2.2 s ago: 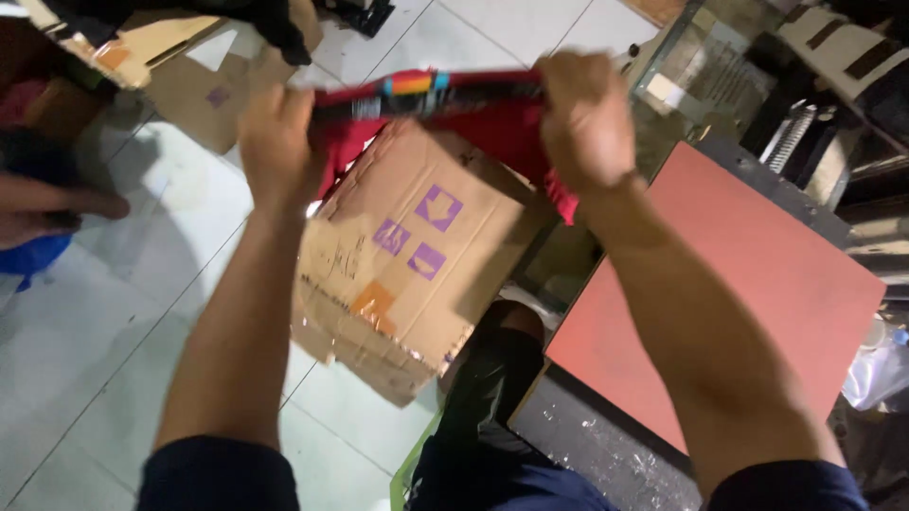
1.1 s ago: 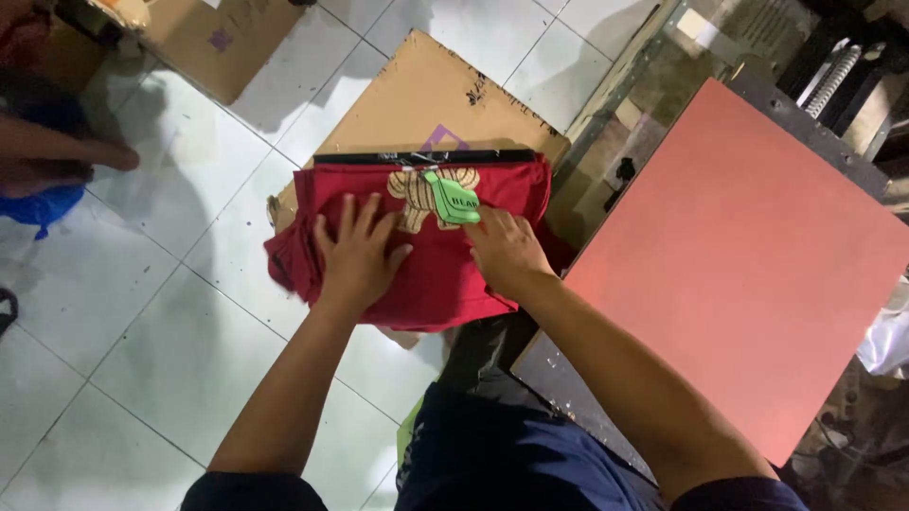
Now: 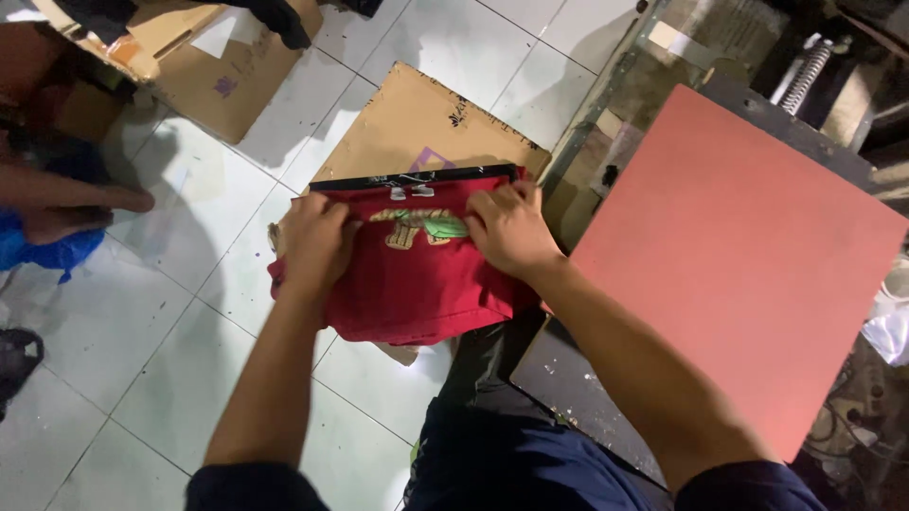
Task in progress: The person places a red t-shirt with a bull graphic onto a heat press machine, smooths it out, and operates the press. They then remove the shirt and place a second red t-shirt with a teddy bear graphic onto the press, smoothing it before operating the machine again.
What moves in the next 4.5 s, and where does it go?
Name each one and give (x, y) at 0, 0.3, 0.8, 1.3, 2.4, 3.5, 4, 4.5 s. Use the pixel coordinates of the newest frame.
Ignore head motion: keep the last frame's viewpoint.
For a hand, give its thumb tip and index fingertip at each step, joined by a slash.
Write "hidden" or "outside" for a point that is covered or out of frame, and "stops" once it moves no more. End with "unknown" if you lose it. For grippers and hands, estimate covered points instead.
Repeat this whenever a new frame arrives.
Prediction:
red t-shirt with teddy bear print: (412, 267) (458, 309) (876, 344) (710, 291) (834, 359) (801, 261) (765, 283) (745, 288)
left hand: (356, 222)/(342, 215) (336, 266)/(322, 258) (768, 223)/(747, 205) (596, 304)/(603, 295) (663, 229)/(644, 229) (673, 237)/(660, 231) (658, 314)/(617, 278) (591, 322)/(573, 284)
right hand: (469, 219)/(473, 209) (575, 324)/(570, 311) outside (749, 414)/(756, 411) outside (888, 372)/(888, 361) (817, 416)/(825, 399) (786, 445)/(801, 436)

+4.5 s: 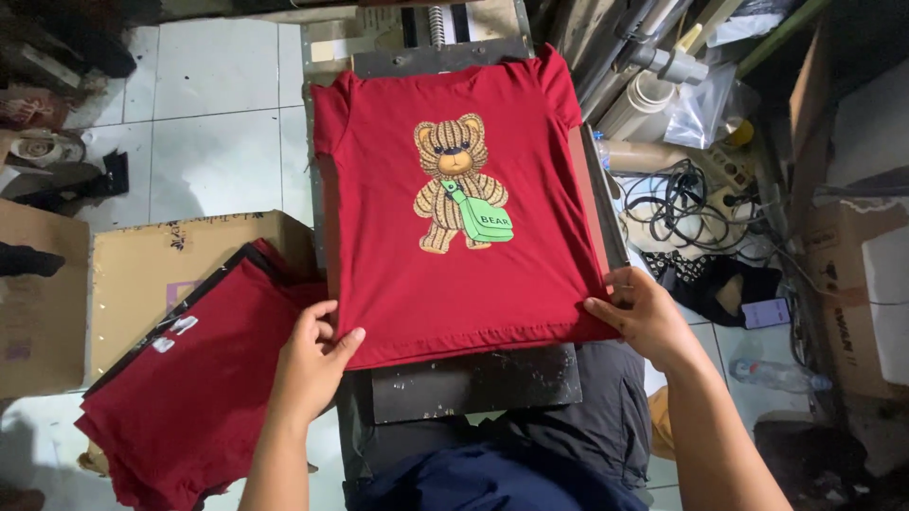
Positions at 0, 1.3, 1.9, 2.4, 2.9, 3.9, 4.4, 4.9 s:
left hand: (358, 334)/(333, 310) (410, 264)/(384, 221) (409, 266)/(384, 225) (452, 253)/(431, 206) (426, 242)/(407, 201) (440, 253)/(417, 257) (437, 255)/(423, 250) (466, 248)/(451, 231)
right hand: (588, 301)/(601, 281) (520, 259)/(534, 213) (524, 245)/(541, 202) (497, 204)/(517, 165) (508, 262)/(527, 215) (478, 255)/(492, 242) (487, 240)/(505, 223) (490, 243)/(502, 220)

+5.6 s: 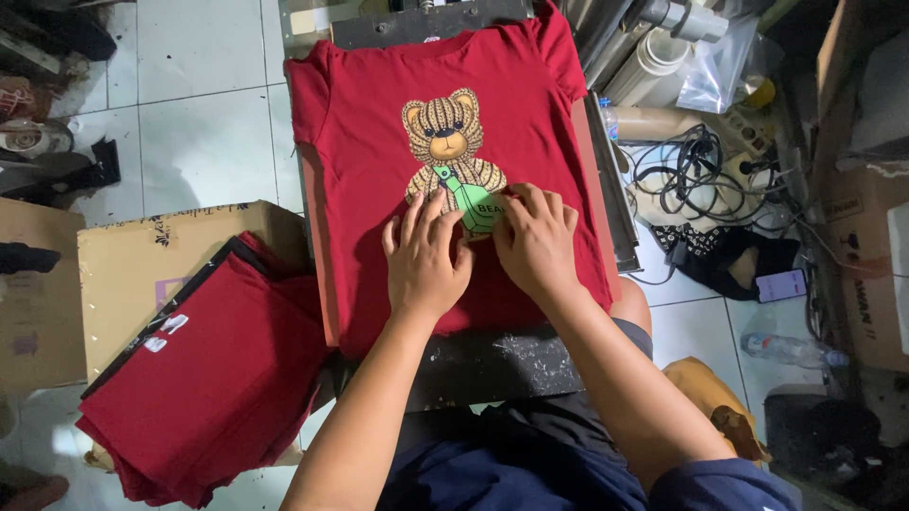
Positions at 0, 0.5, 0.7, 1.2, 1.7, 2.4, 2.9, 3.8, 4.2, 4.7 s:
left hand: (458, 245)/(461, 214) (459, 228)/(455, 195) (462, 223)/(450, 179) (463, 220)/(439, 172) (448, 238)/(425, 186) (430, 228)/(415, 207) (424, 232)/(411, 190) (423, 235)/(409, 187) (426, 245)/(417, 199) (455, 261)/(452, 233)
right hand: (499, 228)/(501, 204) (478, 226)/(479, 190) (480, 225)/(488, 188) (482, 215)/(494, 169) (478, 231)/(485, 177) (477, 236)/(484, 206) (466, 208)/(473, 169) (485, 205)/(498, 159) (457, 251)/(458, 206) (467, 256)/(470, 226)

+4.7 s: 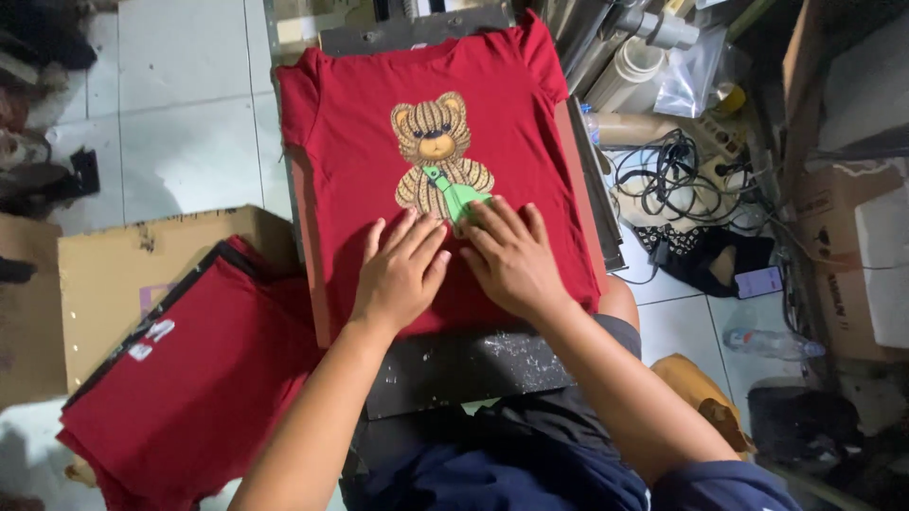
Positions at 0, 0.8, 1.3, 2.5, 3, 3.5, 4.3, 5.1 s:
left hand: (449, 256)/(445, 228) (436, 263)/(429, 239) (420, 260)/(419, 243) (405, 301)/(383, 252) (452, 276)/(439, 229) (447, 266)/(431, 218) (409, 259)/(386, 215) (423, 240)/(414, 206)
right hand: (461, 251)/(462, 222) (464, 256)/(464, 238) (434, 254)/(432, 230) (512, 292)/(516, 240) (461, 263)/(465, 215) (485, 243)/(499, 195) (485, 242)/(493, 194) (457, 240)/(460, 204)

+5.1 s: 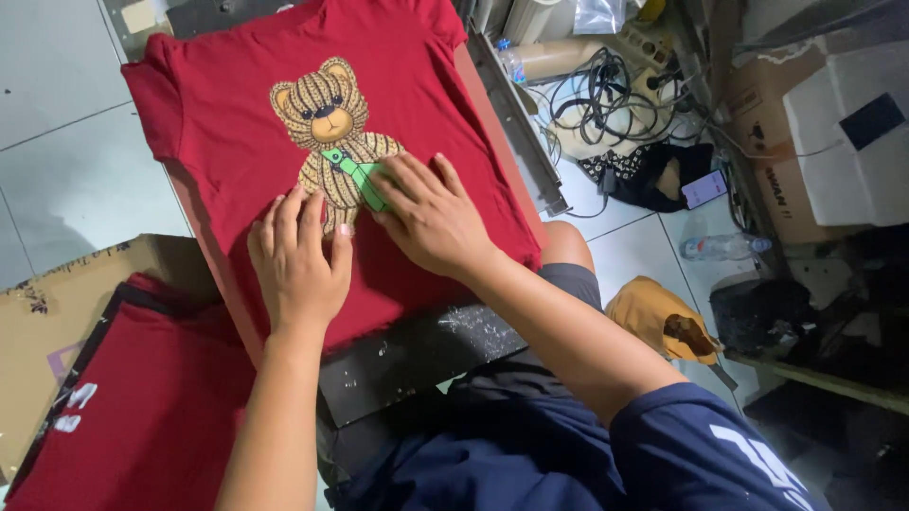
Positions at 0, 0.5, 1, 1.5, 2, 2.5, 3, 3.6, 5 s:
left hand: (340, 228)/(320, 193) (344, 234)/(322, 201) (325, 242)/(300, 205) (348, 238)/(327, 199) (329, 222)/(301, 195) (336, 222)/(309, 187) (339, 222)/(320, 193) (354, 233)/(332, 195) (313, 356)/(264, 321)
right hand: (380, 220)/(373, 179) (399, 213)/(396, 168) (398, 210)/(396, 160) (391, 208)/(389, 159) (384, 202)/(386, 154) (389, 203)/(384, 149) (380, 210)/(371, 156) (391, 208)/(386, 156) (508, 265)/(509, 207)

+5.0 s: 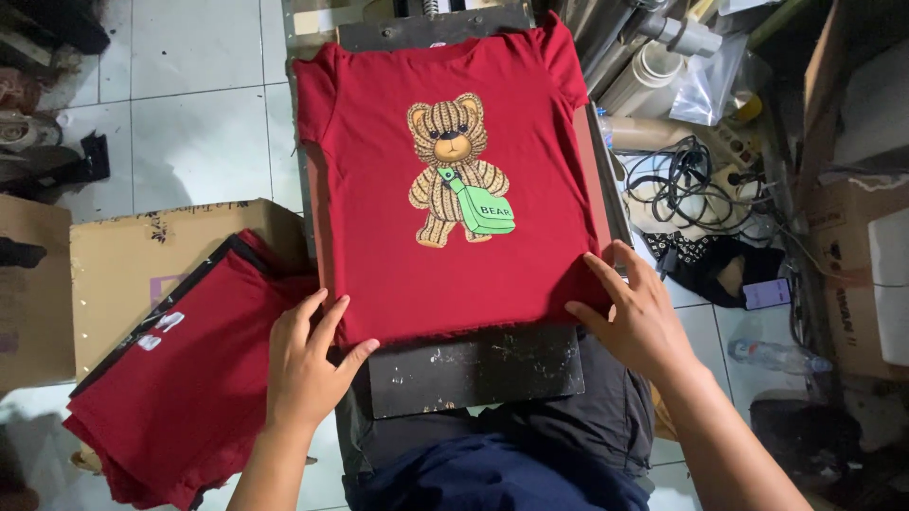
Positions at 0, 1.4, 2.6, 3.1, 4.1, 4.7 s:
left hand: (375, 343)/(345, 299) (444, 259)/(434, 233) (449, 240)/(433, 203) (442, 264)/(432, 221) (371, 348)/(344, 304) (368, 346)/(340, 303)
right hand: (572, 308)/(588, 255) (456, 227)/(462, 178) (456, 248)/(464, 197) (473, 275)/(477, 227) (579, 318)/(584, 267) (589, 309)/(593, 273)

